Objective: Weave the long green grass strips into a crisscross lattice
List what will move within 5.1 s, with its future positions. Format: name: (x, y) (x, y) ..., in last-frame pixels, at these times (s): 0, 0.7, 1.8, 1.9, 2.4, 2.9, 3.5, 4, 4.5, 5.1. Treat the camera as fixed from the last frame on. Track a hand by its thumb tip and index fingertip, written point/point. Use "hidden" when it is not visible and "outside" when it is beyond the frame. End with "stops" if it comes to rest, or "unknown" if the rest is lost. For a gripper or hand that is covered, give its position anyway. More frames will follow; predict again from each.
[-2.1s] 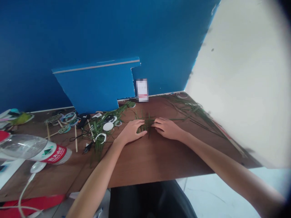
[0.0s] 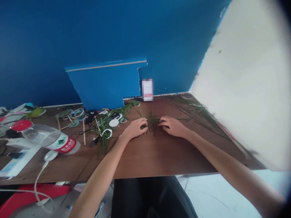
right hand: (164, 126)/(157, 127) (163, 126)/(157, 127) (155, 133)/(149, 130) (155, 133)/(149, 129) (155, 133)/(148, 129) (160, 126)/(158, 126) (162, 126)/(162, 127) (163, 127)/(162, 128) (162, 126)/(161, 127) (158, 125)/(159, 126)

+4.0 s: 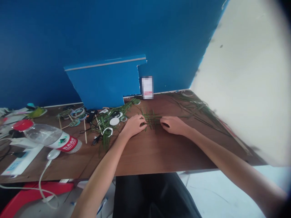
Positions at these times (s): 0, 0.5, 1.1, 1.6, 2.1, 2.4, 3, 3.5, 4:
left hand: (146, 125)/(146, 124) (146, 125)/(145, 123) (147, 126)/(146, 123) (143, 128)/(145, 122) (144, 126)/(143, 122) (141, 125)/(144, 122) (144, 131)/(145, 123) (142, 128)/(145, 123) (141, 128)/(144, 124)

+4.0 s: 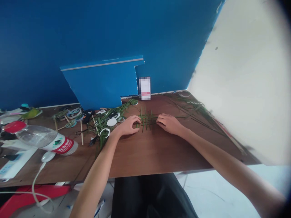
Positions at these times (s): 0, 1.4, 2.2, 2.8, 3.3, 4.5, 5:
left hand: (138, 129)/(141, 124) (142, 130)/(142, 125) (139, 126)/(140, 125) (139, 126)/(140, 125) (139, 125)/(140, 125) (140, 125)/(139, 126) (144, 126)/(141, 124)
right hand: (158, 123)/(158, 125) (155, 124)/(156, 125) (158, 124)/(158, 125) (154, 125)/(154, 126) (154, 130)/(150, 130) (152, 133)/(147, 129) (154, 124)/(151, 121)

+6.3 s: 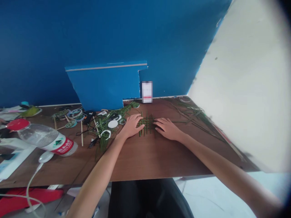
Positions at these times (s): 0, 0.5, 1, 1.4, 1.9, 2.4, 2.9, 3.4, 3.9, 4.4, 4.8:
left hand: (143, 125)/(144, 119) (145, 126)/(145, 119) (138, 128)/(138, 128) (138, 128)/(138, 129) (137, 127)/(137, 129) (135, 128)/(134, 130) (136, 128)/(136, 129) (134, 128)/(135, 130) (132, 125)/(133, 125) (165, 145)/(170, 140) (169, 154)/(176, 146)
right hand: (156, 128)/(153, 124) (156, 128)/(153, 124) (157, 129)/(151, 126) (154, 132)/(147, 127) (145, 136)/(137, 128) (146, 138)/(138, 129) (145, 138)/(138, 128) (145, 138)/(138, 128) (149, 128)/(143, 119) (163, 118)/(159, 108) (164, 117)/(161, 106)

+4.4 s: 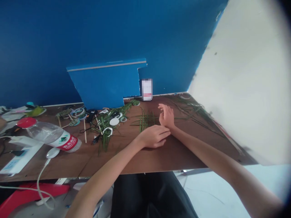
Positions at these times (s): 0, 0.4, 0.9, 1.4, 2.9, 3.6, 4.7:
left hand: (164, 140)/(169, 135) (169, 149)/(176, 141) (167, 142)/(171, 134) (137, 123)/(138, 119) (140, 123)/(142, 124) (146, 125)/(147, 124) (147, 124)/(148, 124)
right hand: (163, 115)/(159, 105) (164, 114)/(161, 103) (165, 112)/(165, 102) (161, 115)/(157, 115) (156, 124)/(155, 124) (153, 124)/(152, 122) (156, 125)/(156, 124)

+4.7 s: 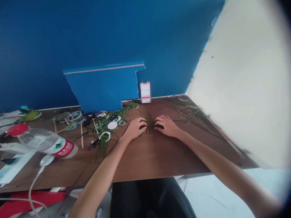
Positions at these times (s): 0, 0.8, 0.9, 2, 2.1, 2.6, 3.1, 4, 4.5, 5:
left hand: (146, 127)/(147, 127) (139, 125)/(141, 124) (139, 125)/(140, 125) (139, 127)/(138, 128) (139, 127)/(138, 128) (139, 126)/(140, 125) (139, 126)/(140, 125) (139, 126)/(140, 124) (139, 125)/(139, 126) (137, 123)/(138, 126)
right hand: (155, 128)/(155, 127) (156, 125)/(154, 124) (157, 125)/(155, 124) (157, 124)/(156, 125) (158, 123)/(156, 123) (158, 122)/(157, 123) (158, 122)/(158, 122) (156, 124)/(155, 124) stops

